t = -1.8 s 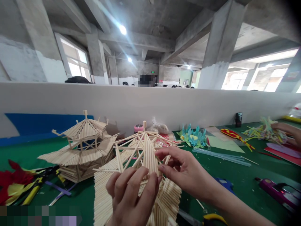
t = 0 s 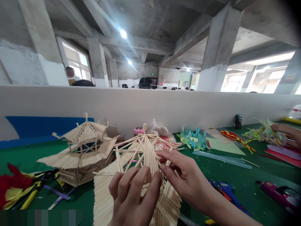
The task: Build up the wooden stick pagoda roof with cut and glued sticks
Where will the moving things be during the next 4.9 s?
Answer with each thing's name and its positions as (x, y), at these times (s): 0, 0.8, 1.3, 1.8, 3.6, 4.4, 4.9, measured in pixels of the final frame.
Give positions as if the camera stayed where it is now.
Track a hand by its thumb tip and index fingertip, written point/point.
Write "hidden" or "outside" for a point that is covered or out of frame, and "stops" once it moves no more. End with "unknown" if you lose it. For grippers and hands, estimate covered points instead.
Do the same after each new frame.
short wooden stick: (159, 164) (156, 163) (157, 162) (157, 162) outside outside outside
right hand: (164, 169)/(154, 156) (158, 165)/(153, 145) (158, 163)/(154, 145) (157, 170)/(154, 145) outside (197, 201)/(196, 193) (202, 169)/(202, 172)

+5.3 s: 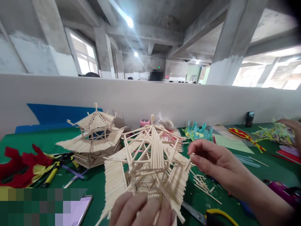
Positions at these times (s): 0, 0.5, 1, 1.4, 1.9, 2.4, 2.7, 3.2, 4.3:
short wooden stick: (189, 164) (169, 159) (167, 158) (166, 158) (165, 160) (165, 158) (165, 157) stops
right hand: (193, 156)/(192, 160) (168, 156)/(167, 155) (170, 159)/(166, 146) (168, 157)/(164, 142) (165, 155)/(161, 141) (165, 154)/(161, 139) (164, 154)/(160, 138) (163, 151)/(160, 139) (164, 155)/(160, 140)

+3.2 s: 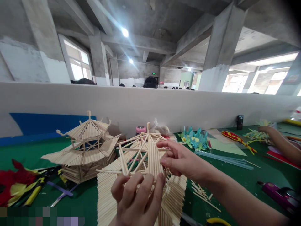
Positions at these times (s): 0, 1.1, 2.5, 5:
scissors with red and yellow handles: (209, 223) (209, 223) (209, 223) outside
left hand: (158, 184)/(162, 178) (160, 180)/(164, 176) (158, 175)/(158, 175) unknown
right hand: (160, 161)/(157, 148) (162, 165)/(157, 149) (161, 163)/(156, 148) outside/(222, 224)

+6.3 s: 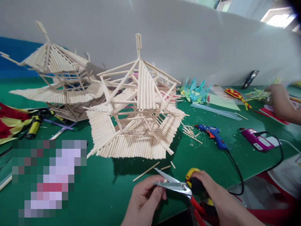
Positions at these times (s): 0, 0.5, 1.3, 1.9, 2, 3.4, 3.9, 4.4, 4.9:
scissors with red and yellow handles: (189, 191) (187, 190) (188, 202) (188, 200) (189, 201) (192, 187) (187, 190) stops
short wooden stick: (164, 182) (164, 181) (165, 191) (163, 196) (163, 197) (165, 183) (164, 183) (162, 182) (162, 182)
left hand: (164, 185)/(168, 183) (163, 184)/(167, 189) (165, 191)/(173, 197) (169, 194)/(170, 208) (169, 194)/(172, 211) (165, 182)/(169, 191) (165, 185)/(168, 188) (163, 185)/(167, 188) (162, 185)/(167, 185)
right hand: (202, 216)/(190, 179) (198, 212)/(188, 178) (198, 210)/(189, 199) (200, 216)/(190, 192) (202, 218)/(190, 193) (196, 202)/(195, 186) (193, 211)/(192, 189) (191, 211)/(191, 188) (192, 211)/(189, 189)

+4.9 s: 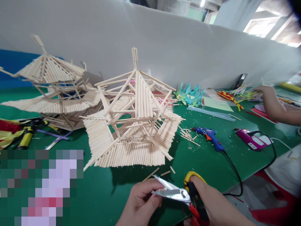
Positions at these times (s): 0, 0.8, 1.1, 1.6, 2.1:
left hand: (163, 193)/(168, 193) (161, 193)/(166, 203) (164, 195)/(167, 204) (169, 197)/(173, 205) (161, 190)/(166, 197)
right hand: (194, 217)/(190, 195) (193, 213)/(190, 199) (192, 210)/(189, 195) stops

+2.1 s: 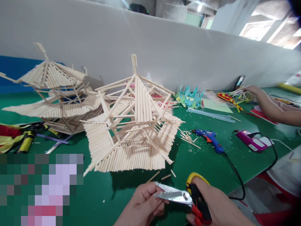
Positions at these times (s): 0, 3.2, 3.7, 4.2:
scissors with red and yellow handles: (189, 198) (196, 151) stops
blue hot glue gun: (209, 137) (227, 122) (228, 109) hidden
short wooden stick: (162, 193) hidden hidden (138, 125)
right hand: (195, 215)/(194, 198) (229, 131)/(221, 136) (230, 129)/(226, 143) unknown

